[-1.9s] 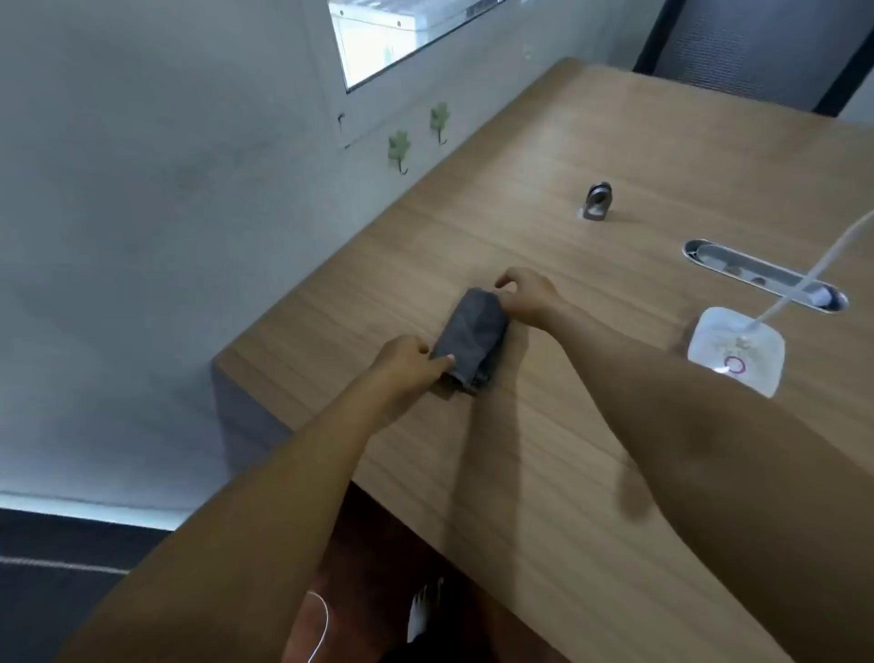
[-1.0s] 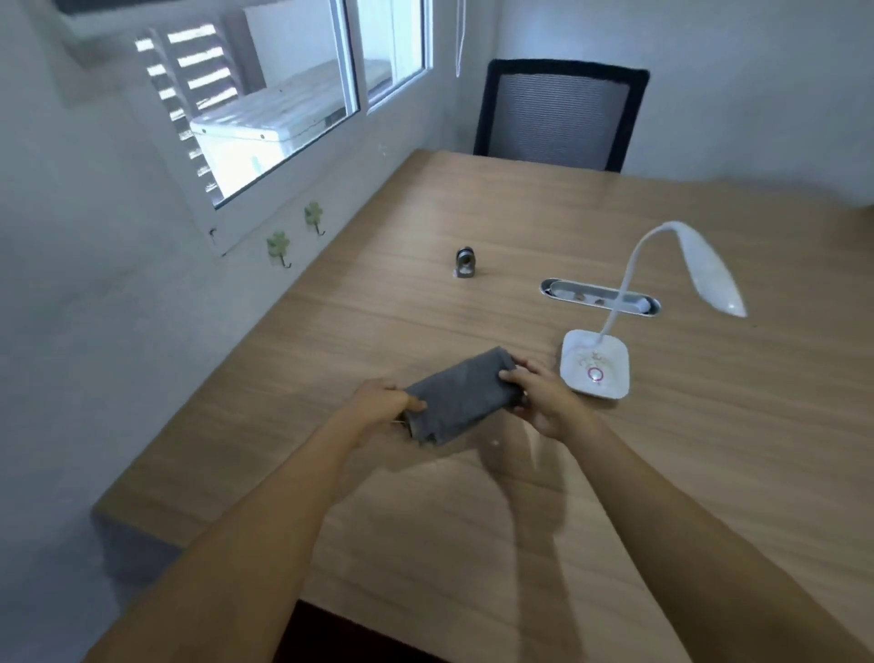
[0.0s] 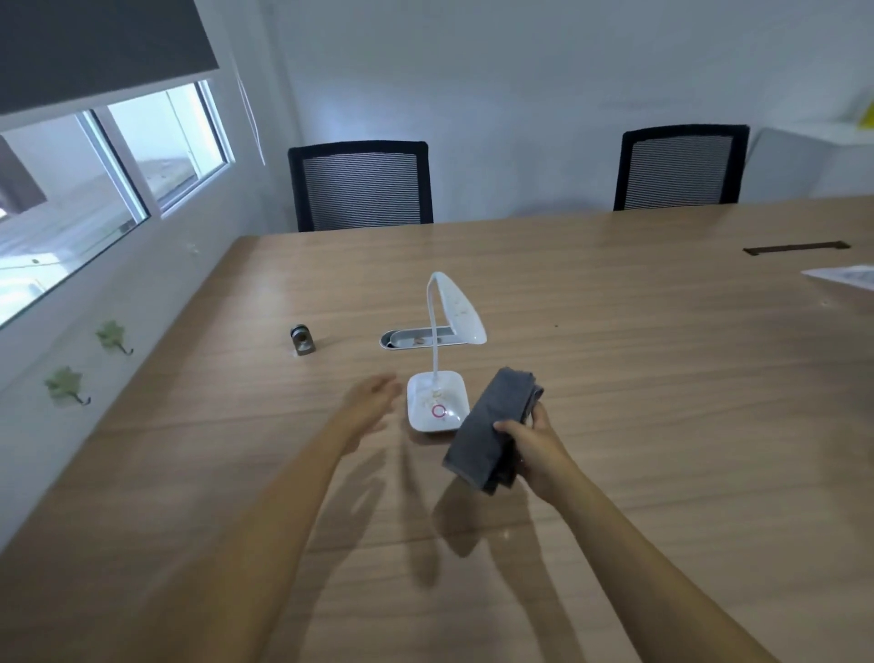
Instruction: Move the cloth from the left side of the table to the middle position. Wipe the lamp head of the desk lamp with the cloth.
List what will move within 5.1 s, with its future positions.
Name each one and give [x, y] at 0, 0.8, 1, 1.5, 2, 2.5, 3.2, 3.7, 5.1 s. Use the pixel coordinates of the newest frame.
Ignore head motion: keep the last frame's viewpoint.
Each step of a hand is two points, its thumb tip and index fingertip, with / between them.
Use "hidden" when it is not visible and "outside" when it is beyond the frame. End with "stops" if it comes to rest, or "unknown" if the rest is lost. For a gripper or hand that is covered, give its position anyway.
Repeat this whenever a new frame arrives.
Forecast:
dark gray folded cloth: [492, 429] [473, 274] [474, 308] [454, 306] [468, 292] [509, 289] [483, 284] [544, 321] [532, 388]
left hand: [404, 378]/[403, 376] [443, 273]/[447, 279] [442, 274]/[447, 266] [443, 276]/[448, 273] [432, 281]/[451, 268] [446, 277]/[446, 274] [441, 276]/[443, 275] [446, 274]/[449, 269] [433, 262]/[442, 289]
right hand: [497, 424]/[509, 392] [508, 286]/[471, 256] [516, 313]/[485, 296] [496, 298]/[460, 290] [513, 292]/[479, 274] [539, 292]/[505, 267] [506, 279]/[473, 260] [568, 306]/[524, 283] [542, 375]/[518, 359]

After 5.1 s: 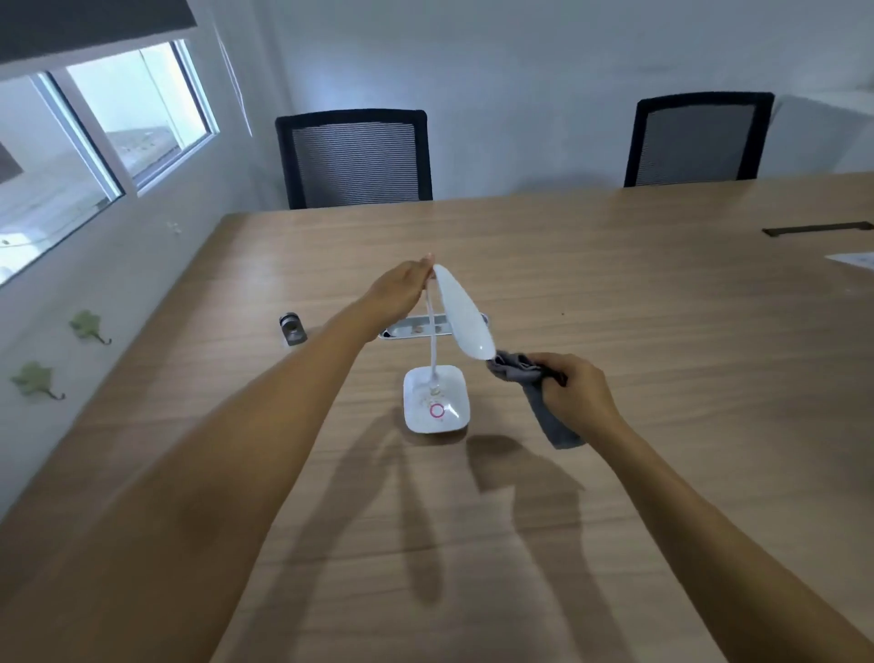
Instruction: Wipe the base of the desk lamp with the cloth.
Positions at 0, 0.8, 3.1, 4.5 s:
dark gray folded cloth: [538, 390] [455, 403] [417, 421] [475, 423]
right hand: [549, 376]/[523, 357] [486, 409]/[458, 389] [388, 444]/[394, 447] [491, 409]/[468, 412]

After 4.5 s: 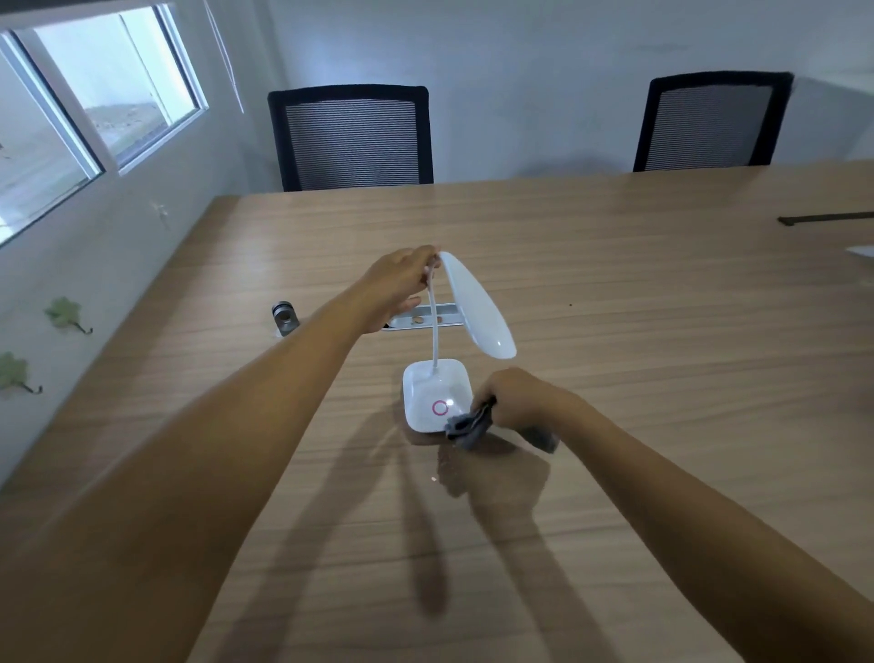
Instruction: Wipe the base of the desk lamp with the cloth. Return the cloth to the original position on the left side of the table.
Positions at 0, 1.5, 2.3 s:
left hand: [439, 249]/[447, 266] [439, 249]/[447, 265] [438, 475]/[433, 449]
right hand: [499, 408]/[473, 410] [478, 404]/[459, 408] [485, 429]/[475, 404]

